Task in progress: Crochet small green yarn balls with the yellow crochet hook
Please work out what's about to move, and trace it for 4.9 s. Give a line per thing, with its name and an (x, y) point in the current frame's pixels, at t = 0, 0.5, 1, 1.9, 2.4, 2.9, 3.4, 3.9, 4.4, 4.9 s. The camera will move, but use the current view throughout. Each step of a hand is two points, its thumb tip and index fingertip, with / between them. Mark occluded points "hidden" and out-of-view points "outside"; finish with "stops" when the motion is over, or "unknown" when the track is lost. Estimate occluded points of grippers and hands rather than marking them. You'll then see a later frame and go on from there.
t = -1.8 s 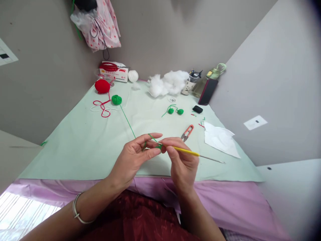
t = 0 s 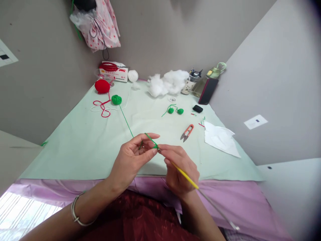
yellow crochet hook: (189, 179) (196, 154) (197, 150) (186, 150) (188, 143) (180, 178) (189, 153) (187, 150) (195, 155) (183, 168)
green yarn ball: (116, 100) (121, 107) (118, 105) (118, 105) (118, 105) (118, 105) (118, 105) (118, 105) (118, 105) (120, 108)
right hand: (167, 158)/(159, 152) (175, 149)/(167, 147) (180, 146)/(173, 147) (167, 144)/(161, 143) (177, 142)/(168, 143) (162, 156)/(154, 151) (166, 148)/(159, 144) (171, 144)/(164, 143) (174, 151)/(164, 146) (166, 153)/(159, 148)

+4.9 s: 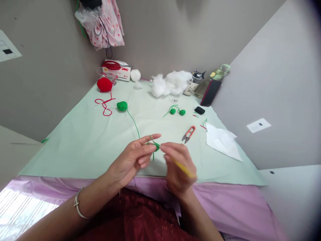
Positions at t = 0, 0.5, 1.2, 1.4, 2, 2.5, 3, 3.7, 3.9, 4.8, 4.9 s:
yellow crochet hook: (186, 170) (177, 174) (192, 176) (189, 172) (200, 161) (196, 151) (200, 152) (191, 147) (190, 147) (196, 166) (196, 149)
left hand: (159, 144)/(161, 135) (161, 143)/(163, 134) (160, 142)/(160, 137) (163, 145)/(159, 129) (160, 146)/(156, 128) (162, 145)/(160, 132) (159, 141)/(161, 135) (160, 146)/(161, 136) (160, 146)/(162, 137) (160, 145)/(162, 135) (159, 145)/(161, 134)
right hand: (167, 154)/(161, 148) (165, 153)/(160, 146) (172, 154)/(166, 148) (168, 153)/(163, 148) (177, 154)/(168, 148) (178, 148)/(169, 146) (178, 147)/(171, 144) (177, 145)/(168, 143) (177, 144)/(168, 143) (171, 152)/(163, 149) (178, 148)/(170, 146)

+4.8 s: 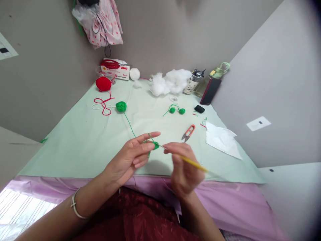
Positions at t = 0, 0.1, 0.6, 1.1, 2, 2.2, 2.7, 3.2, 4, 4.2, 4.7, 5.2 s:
yellow crochet hook: (196, 165) (196, 148) (198, 150) (191, 143) (191, 149) (177, 172) (190, 149) (193, 143) (191, 153) (173, 176) (189, 145) (199, 161)
green yarn ball: (121, 106) (121, 106) (121, 106) (121, 106) (121, 106) (121, 106) (121, 106) (121, 106) (115, 112) (113, 111) (116, 113) (116, 113)
right hand: (171, 151)/(163, 148) (178, 147)/(169, 145) (176, 145)/(169, 143) (181, 142)/(172, 143) (176, 146)/(167, 145) (164, 152)/(158, 146) (170, 144)/(164, 142) (181, 143)/(171, 143) (172, 146)/(165, 145) (163, 152)/(157, 147) (174, 142)/(167, 142) (175, 153)/(166, 149)

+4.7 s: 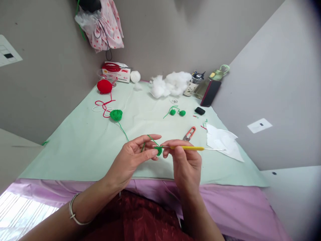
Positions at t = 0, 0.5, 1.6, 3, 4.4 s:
yellow crochet hook: (190, 148) (200, 165) (196, 154) (186, 182) (188, 150)
small green crochet piece: (159, 151) (157, 152) (153, 144) (156, 152) (157, 150)
left hand: (161, 150)/(162, 138) (158, 149)/(159, 137) (158, 143)/(161, 136) (159, 150)/(157, 136) (158, 150)/(158, 137)
right hand: (175, 145)/(168, 145) (175, 156)/(167, 152) (173, 149)/(167, 146) (164, 162)/(157, 155) (172, 146)/(166, 145)

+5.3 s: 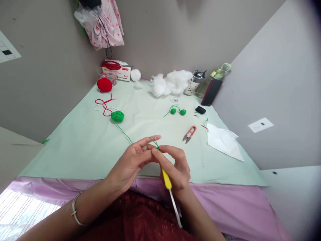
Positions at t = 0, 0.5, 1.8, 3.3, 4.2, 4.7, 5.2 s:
yellow crochet hook: (168, 182) (177, 173) (192, 170) (203, 167) (192, 158) (193, 156) (192, 146)
right hand: (162, 158)/(154, 152) (162, 153)/(156, 146) (170, 156)/(162, 150) (176, 159)/(168, 154) (168, 151)/(160, 147) (176, 149)/(168, 147) (180, 145)/(170, 145)

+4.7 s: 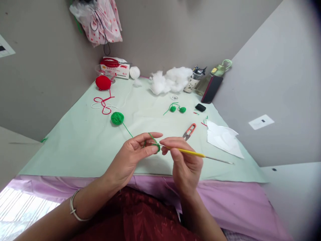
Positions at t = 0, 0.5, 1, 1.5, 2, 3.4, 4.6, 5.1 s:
yellow crochet hook: (193, 153) (191, 143) (168, 179) (169, 175) (188, 147) (191, 165) (189, 144) (195, 171)
small green crochet piece: (157, 148) (155, 148) (156, 144) (156, 146) (157, 148) (151, 144) (154, 148) (153, 148)
left hand: (159, 144)/(160, 134) (156, 145)/(159, 134) (157, 143)/(159, 133) (158, 142)/(158, 130) (159, 147)/(159, 132) (155, 142)/(157, 131) (155, 145)/(156, 133) (152, 147)/(154, 136)
right hand: (175, 146)/(167, 144) (179, 143)/(169, 143) (162, 155)/(154, 149) (160, 152)/(154, 146) (169, 143)/(163, 141) (166, 153)/(159, 148) (177, 143)/(168, 143) (167, 157)/(158, 152)

